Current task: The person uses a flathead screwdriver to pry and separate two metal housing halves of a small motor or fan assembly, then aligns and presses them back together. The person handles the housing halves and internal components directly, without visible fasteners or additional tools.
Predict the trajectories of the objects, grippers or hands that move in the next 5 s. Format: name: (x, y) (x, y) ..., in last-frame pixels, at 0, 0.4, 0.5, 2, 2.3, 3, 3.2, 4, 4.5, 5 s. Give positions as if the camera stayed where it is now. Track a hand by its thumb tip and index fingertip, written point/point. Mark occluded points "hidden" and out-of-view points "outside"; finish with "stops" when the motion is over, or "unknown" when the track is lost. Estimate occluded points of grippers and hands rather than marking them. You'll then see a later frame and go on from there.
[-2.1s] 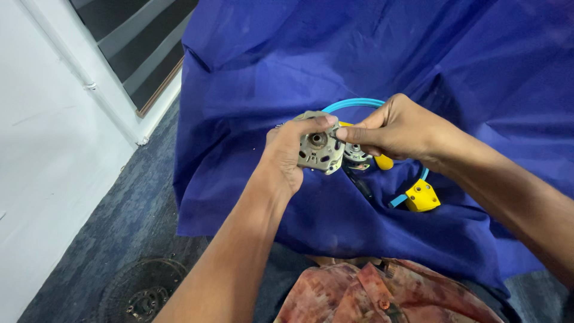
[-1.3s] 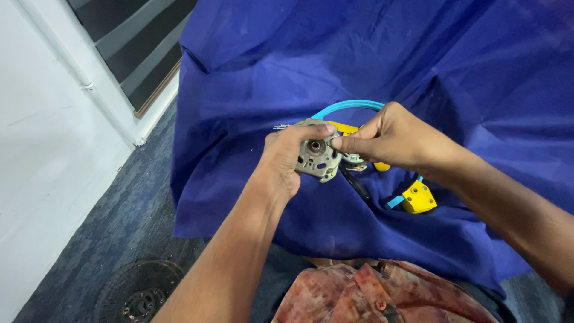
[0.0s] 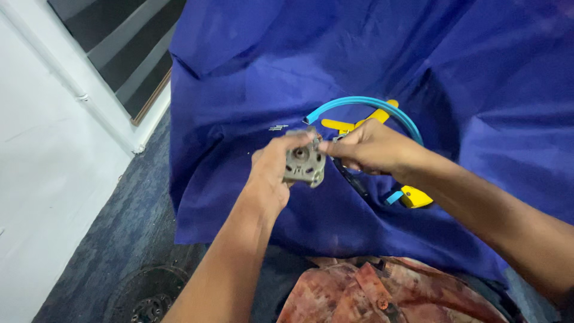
perforated metal motor housing half: (302, 158) (293, 137) (292, 134) (318, 133) (321, 135) (319, 135) (317, 129) (327, 144) (318, 146) (311, 146)
black-handled flathead screwdriver: (386, 159) (386, 169) (384, 169) (385, 168) (382, 161) (384, 158) (388, 148) (388, 152) (373, 162) (353, 164)
left hand: (309, 136)/(308, 137) (293, 114)/(287, 120) (293, 108)/(288, 115) (312, 113)/(310, 114) (319, 112)/(323, 111) (321, 113)/(326, 112) (316, 108)/(324, 108) (326, 131)/(331, 126) (309, 126)/(318, 125) (308, 135)/(311, 132)
right hand: (325, 146)/(357, 169) (335, 133)/(339, 153) (335, 128)/(343, 148) (344, 108)/(332, 120) (346, 104)/(337, 118) (341, 118)/(332, 118) (339, 127)/(331, 109) (344, 125)/(329, 116) (336, 129)/(323, 119) (331, 135)/(320, 124)

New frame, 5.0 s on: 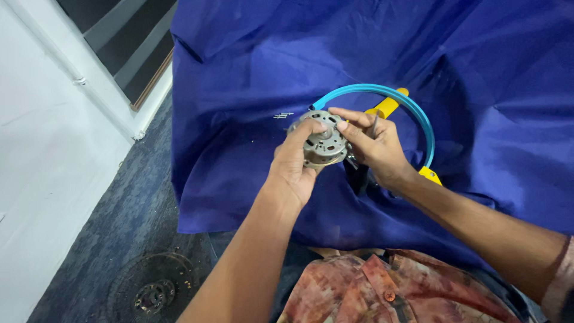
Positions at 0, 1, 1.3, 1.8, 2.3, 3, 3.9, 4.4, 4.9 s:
black-handled flathead screwdriver: (366, 157) (370, 162) (369, 161) (372, 159) (374, 158) (377, 157) (365, 154) (399, 147) (410, 141)
left hand: (318, 126)/(321, 123) (322, 137)/(322, 128) (322, 132)/(319, 128) (323, 134)/(319, 128) (317, 127)/(322, 122) (324, 133)/(322, 124) (307, 117)/(312, 115) (313, 118)/(315, 119) (323, 117)/(322, 117)
right hand: (343, 126)/(331, 114) (345, 133)/(335, 119) (342, 130)/(333, 114) (341, 134)/(335, 118) (342, 130)/(336, 115) (341, 134)/(336, 115) (367, 116)/(355, 130) (349, 125)/(342, 133) (349, 134)/(338, 130)

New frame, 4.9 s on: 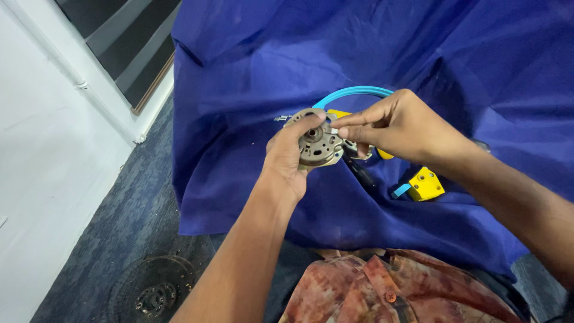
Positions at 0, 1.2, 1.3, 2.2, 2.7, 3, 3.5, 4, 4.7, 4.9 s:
black-handled flathead screwdriver: (405, 139) (400, 144) (398, 143) (399, 147) (407, 150) (398, 152) (407, 153) (405, 158) (391, 164) (402, 149)
left hand: (319, 116)/(319, 116) (317, 118)/(316, 119) (316, 116)/(316, 118) (315, 119)/(315, 120) (315, 127)/(316, 125) (313, 126)/(313, 124) (318, 127)/(321, 123) (319, 118)/(313, 117) (313, 123)/(310, 122) (306, 112)/(306, 112)
right hand: (345, 133)/(334, 129) (337, 136)/(327, 130) (340, 137)/(330, 133) (335, 140)/(326, 134) (335, 144)/(329, 137) (343, 143)/(334, 137) (343, 144)/(334, 141) (345, 138)/(342, 133) (336, 139)/(332, 131) (347, 126)/(340, 121)

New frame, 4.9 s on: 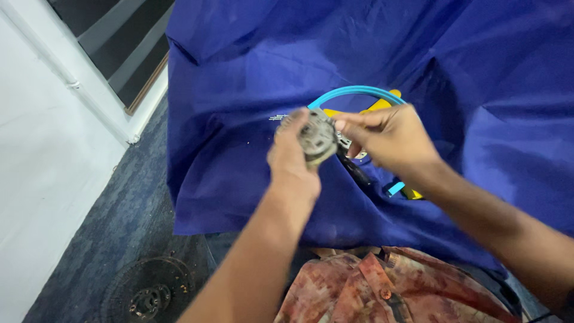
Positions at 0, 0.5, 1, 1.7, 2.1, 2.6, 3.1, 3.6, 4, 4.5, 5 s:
perforated metal motor housing half: (313, 136) (313, 139) (318, 140) (319, 144) (316, 144) (314, 147) (320, 152) (319, 144) (321, 142) (326, 138) (324, 136)
black-handled flathead screwdriver: (396, 149) (398, 137) (404, 129) (407, 140) (407, 141) (408, 144) (399, 149) (400, 145) (404, 145) (416, 145) (412, 141)
left hand: (303, 111)/(303, 111) (308, 114)/(311, 115) (318, 114)/(322, 115) (319, 121)/(321, 120) (316, 119)/(319, 122) (315, 122)/(318, 122) (318, 127)/(325, 125) (318, 120)/(320, 119) (319, 117)/(321, 117) (325, 115)/(325, 116) (324, 112)/(323, 114)
right hand: (343, 125)/(336, 121) (344, 129)/(334, 122) (343, 130)/(335, 122) (343, 135)/(334, 128) (340, 136)/(332, 130) (337, 141)/(330, 131) (336, 142)/(330, 140) (341, 136)/(333, 133) (344, 134)/(337, 131) (349, 132)/(341, 129) (350, 130)/(343, 129)

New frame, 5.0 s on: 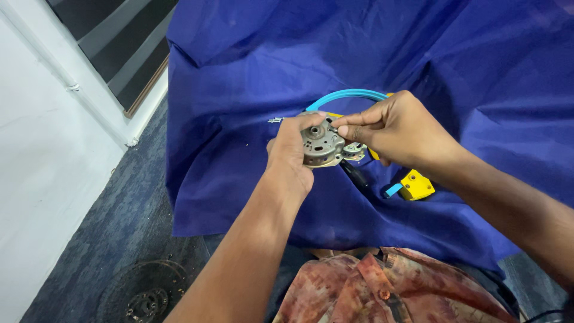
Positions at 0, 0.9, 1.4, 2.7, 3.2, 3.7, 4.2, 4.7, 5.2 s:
perforated metal motor housing half: (319, 139) (314, 138) (312, 140) (282, 130) (283, 151) (285, 158) (283, 162) (287, 166) (288, 165)
black-handled flathead screwdriver: (405, 143) (401, 146) (408, 146) (402, 156) (381, 150) (352, 163) stops
copper-wound stator with rotor and shaft: (305, 132) (305, 132) (305, 132) (305, 132) (305, 132) (305, 132) (297, 139) (307, 127) (283, 142)
left hand: (319, 115)/(318, 117) (314, 113)/(314, 114) (311, 115)/(312, 115) (296, 132)/(285, 137) (285, 157)/(281, 149) (276, 155)/(262, 139) (278, 164)/(264, 157) (279, 168)/(267, 156) (281, 165)/(269, 154)
right hand: (345, 133)/(337, 131) (341, 134)/(330, 128) (336, 133)/(328, 129) (360, 118)/(356, 128) (369, 109)/(366, 115) (345, 111)/(352, 102) (301, 146)/(302, 124) (326, 110)/(318, 113) (302, 133)/(297, 128)

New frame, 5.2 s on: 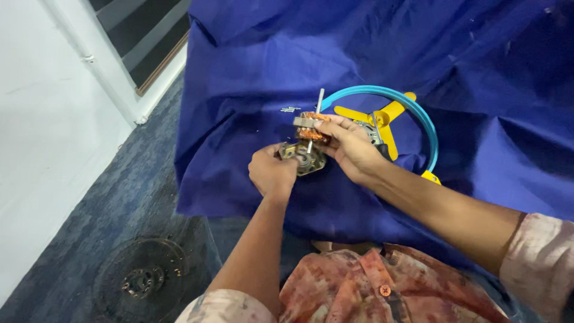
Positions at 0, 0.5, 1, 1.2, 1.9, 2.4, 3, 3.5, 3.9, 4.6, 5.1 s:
perforated metal motor housing half: (303, 157) (306, 157) (305, 158) (307, 156) (307, 157) (306, 159) (310, 159) (317, 142) (337, 122) (366, 95) (367, 96)
copper-wound stator with rotor and shaft: (314, 127) (309, 137) (308, 141) (308, 147) (312, 151) (311, 152) (314, 152) (322, 138) (348, 127) (381, 97) (383, 93)
left hand: (296, 156)/(285, 144) (289, 151)/(283, 150) (282, 154)/(281, 152) (281, 153)/(280, 149) (282, 151)/(281, 149) (282, 152)/(281, 151) (296, 143)/(293, 151) (304, 132)/(296, 132) (329, 119)/(311, 105) (353, 80)/(342, 74) (351, 78)/(341, 79)
right hand: (321, 124)/(316, 119) (310, 145)/(317, 129) (309, 157)/(318, 134) (311, 170)/(314, 132) (328, 172)/(297, 138) (318, 175)/(299, 138) (327, 141)/(318, 147) (339, 126)/(326, 133) (361, 117)/(347, 101) (403, 80)/(386, 66) (409, 75)/(387, 80)

